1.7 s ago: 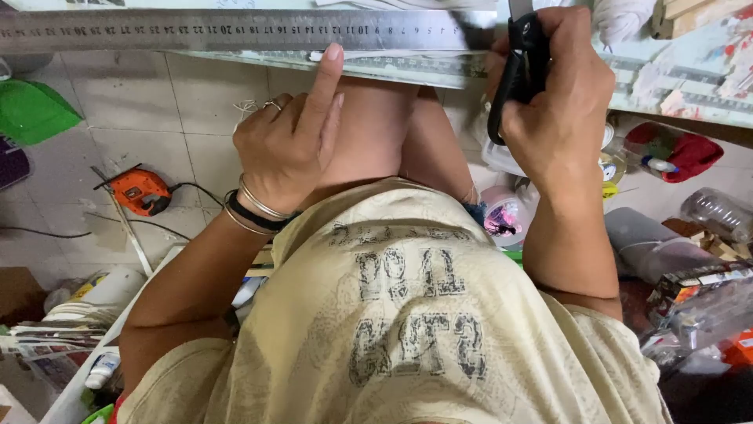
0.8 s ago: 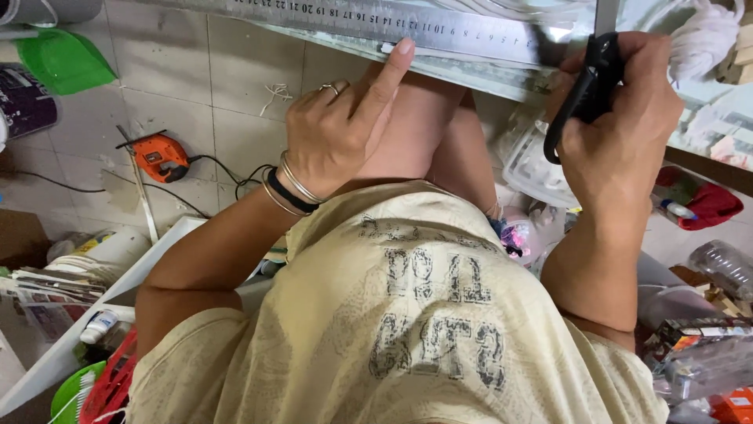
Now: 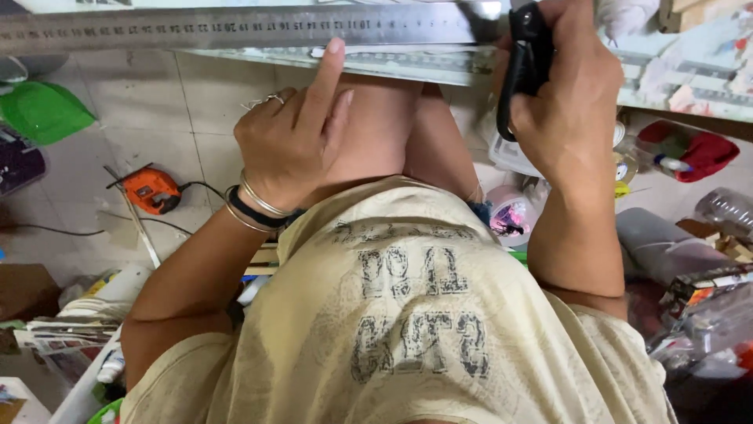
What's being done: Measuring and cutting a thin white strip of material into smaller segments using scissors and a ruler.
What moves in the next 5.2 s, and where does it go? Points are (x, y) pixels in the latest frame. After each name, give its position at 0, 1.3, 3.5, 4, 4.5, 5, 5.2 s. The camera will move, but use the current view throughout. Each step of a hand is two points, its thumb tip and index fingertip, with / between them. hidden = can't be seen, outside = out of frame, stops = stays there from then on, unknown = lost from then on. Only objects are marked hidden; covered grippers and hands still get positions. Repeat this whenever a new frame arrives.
black-handled scissors: (527, 33) (504, 143) (641, 156) (578, 79) (459, 61) (372, 56) (382, 49)
thin white strip segment: (402, 48) (518, 93) hidden hidden hidden hidden hidden
thin white strip segment: hidden hidden hidden hidden (411, 69) (339, 58) (323, 46)
left hand: (344, 86)/(334, 51) (516, 72)/(517, 79) (516, 29)/(527, 2) (469, 85)/(478, 84) (380, 75)/(380, 68) (307, 67)/(328, 59) (331, 69)/(338, 62)
right hand: (512, 52)/(531, 25) (480, 197)/(468, 159) (551, 174)/(606, 144) (512, 98)/(558, 87) (426, 80)/(437, 51) (403, 85)/(376, 42) (416, 71)/(389, 38)

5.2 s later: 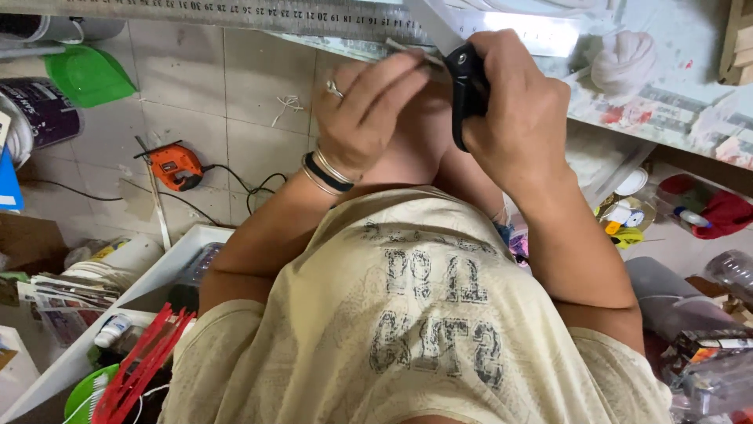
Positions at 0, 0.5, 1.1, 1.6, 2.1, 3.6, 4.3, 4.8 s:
black-handled scissors: (464, 62) (476, 60) (564, 71) (601, 64) (632, 71) (567, 140) (562, 140) (662, 173)
thin white strip segment: (412, 52) (407, 51) (469, 55) (490, 58) (523, 59) (581, 90) (584, 99) hidden
left hand: (416, 74)/(423, 68) (433, 100)/(438, 66) (435, 96)/(439, 68) (445, 106)/(441, 65) (499, 95)/(505, 75) (570, 69)/(583, 84) (575, 72)/(584, 89) outside
right hand: (490, 88)/(475, 54) (500, 92)/(486, 53) (539, 76)/(575, 60) (580, 70)/(609, 51) (597, 83)/(636, 68) (533, 172)/(534, 156) (524, 168)/(532, 150) (601, 194)/(613, 167)

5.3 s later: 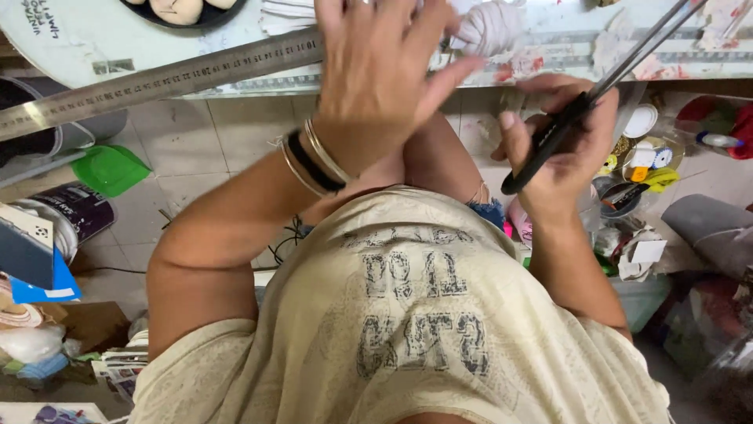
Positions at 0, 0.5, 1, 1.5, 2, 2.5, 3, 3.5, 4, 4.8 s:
black-handled scissors: (579, 108) (520, 37) (628, 55) (629, 70) (469, 58) (476, 27) (473, 17) (472, 15) (476, 20) (479, 30)
ball of wound white strip: (489, 28) (483, 30) (556, 52) (506, 17) stops
thin white strip segment: hidden hidden hidden (407, 64) (374, 80) (346, 70) (345, 61) (343, 61) (345, 57) (425, 49)
left hand: (486, 67)/(445, 29) (446, 58)/(423, 59) (423, 57)/(398, 70) (381, 90)/(373, 93) (322, 93)/(332, 80) (280, 85)/(274, 78) (268, 86)/(249, 88) (268, 79)/(243, 81) (269, 80)/(231, 77) (420, 44)/(410, 40)
right hand: (506, 113)/(550, 110) (484, 65)/(524, 35) (584, 58)/(562, 14) (530, 61)/(585, 43) (417, 76)/(442, 67) (429, 47)/(455, 39) (438, 48)/(456, 26) (444, 49)/(453, 26) (453, 42)/(459, 23) (438, 53)/(459, 39)

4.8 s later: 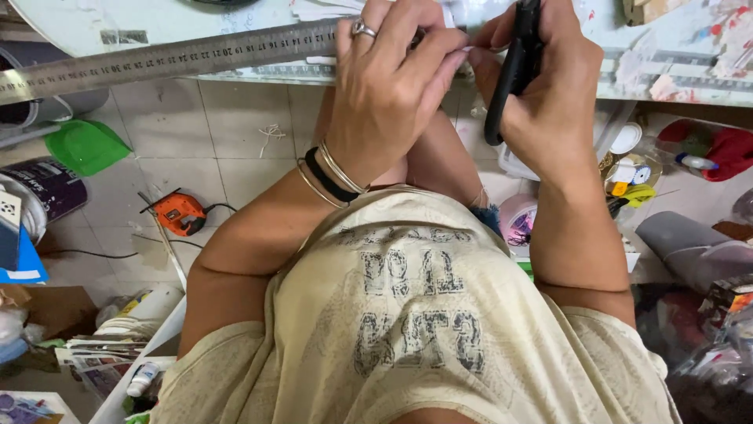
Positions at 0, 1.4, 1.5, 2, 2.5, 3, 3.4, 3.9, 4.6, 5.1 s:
black-handled scissors: (524, 35) (519, 124) (565, 146) (515, 213) (539, 269) (535, 298) (518, 278) (506, 256) (474, 274) (467, 274)
thin white strip segment: (466, 49) (470, 89) (470, 106) (453, 173) (477, 254) (477, 276) (468, 271) (462, 257) (439, 237) (440, 227)
left hand: (461, 43)/(452, 39) (471, 80)/(473, 79) (467, 118)/(457, 107) (460, 201)/(451, 139) (466, 273)/(485, 251) (469, 294)/(463, 286) (450, 287)/(467, 293) (445, 289)/(459, 280) (440, 256)/(446, 228) (443, 246)/(449, 218)
right hand: (477, 54)/(503, 42) (465, 162)/(477, 132) (458, 173)/(507, 149) (449, 220)/(469, 212) (474, 267)/(506, 273) (483, 285)/(507, 295) (480, 268)/(501, 273) (481, 226)/(499, 236) (448, 302)/(462, 267) (446, 303)/(456, 271)

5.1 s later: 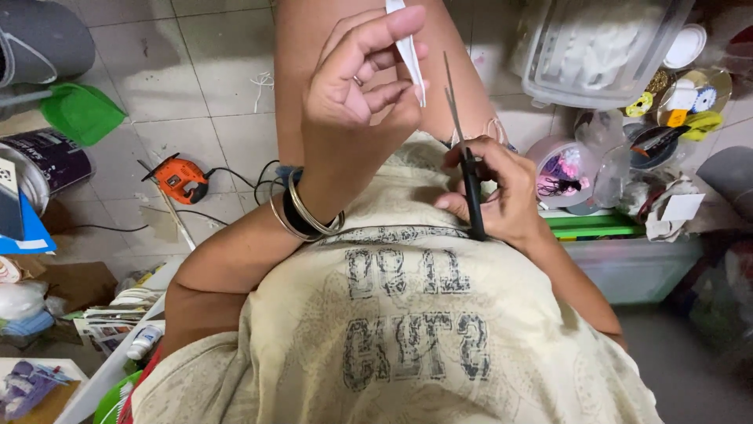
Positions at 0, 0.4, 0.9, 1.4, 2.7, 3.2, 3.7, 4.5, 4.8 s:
black-handled scissors: (466, 159) (519, 105) (520, 110) (479, 134) (470, 159) (469, 162) (469, 166) (473, 161) (472, 160)
thin white strip segment: (407, 51) (434, 78) (428, 98) (420, 73) (443, 69) (442, 73) (439, 67) (455, 81) (455, 81)
left hand: (418, 93)/(417, 24) (441, 109)/(441, 59) (438, 111)/(437, 91) (414, 110)/(436, 51) (437, 113)/(461, 38) (438, 120)/(458, 41) (434, 119)/(450, 24) (453, 137)/(465, 33) (449, 139)/(463, 33)
right hand: (437, 202)/(452, 161) (444, 127)/(493, 115) (453, 127)/(490, 122) (441, 162)/(457, 141) (443, 196)/(448, 175) (443, 197)/(447, 177) (443, 196)/(447, 179) (449, 194)/(456, 177) (447, 193)/(454, 176)

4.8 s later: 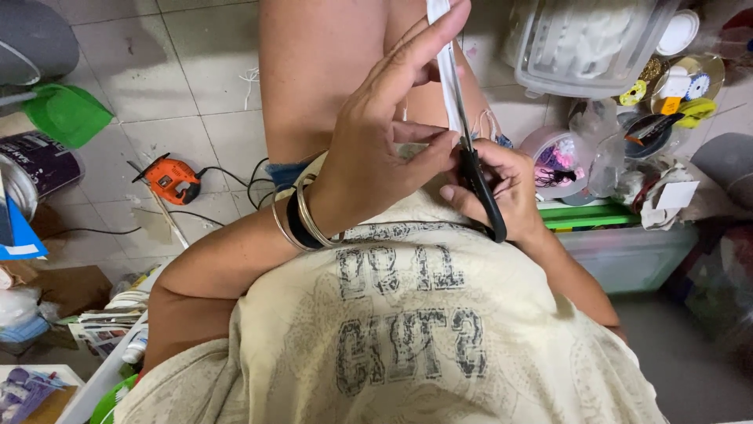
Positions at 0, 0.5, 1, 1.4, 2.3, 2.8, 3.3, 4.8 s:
thin white strip segment: (447, 71) (447, 69) (439, 57) (438, 61) (446, 68) (447, 64) (438, 53) (452, 73)
left hand: (442, 132)/(454, 19) (441, 133)/(455, 17) (446, 95)/(447, 20) (445, 111)/(436, 10) (447, 121)/(446, 14) (444, 121)/(448, 14) (442, 84)/(442, 18) (448, 118)/(455, 27)

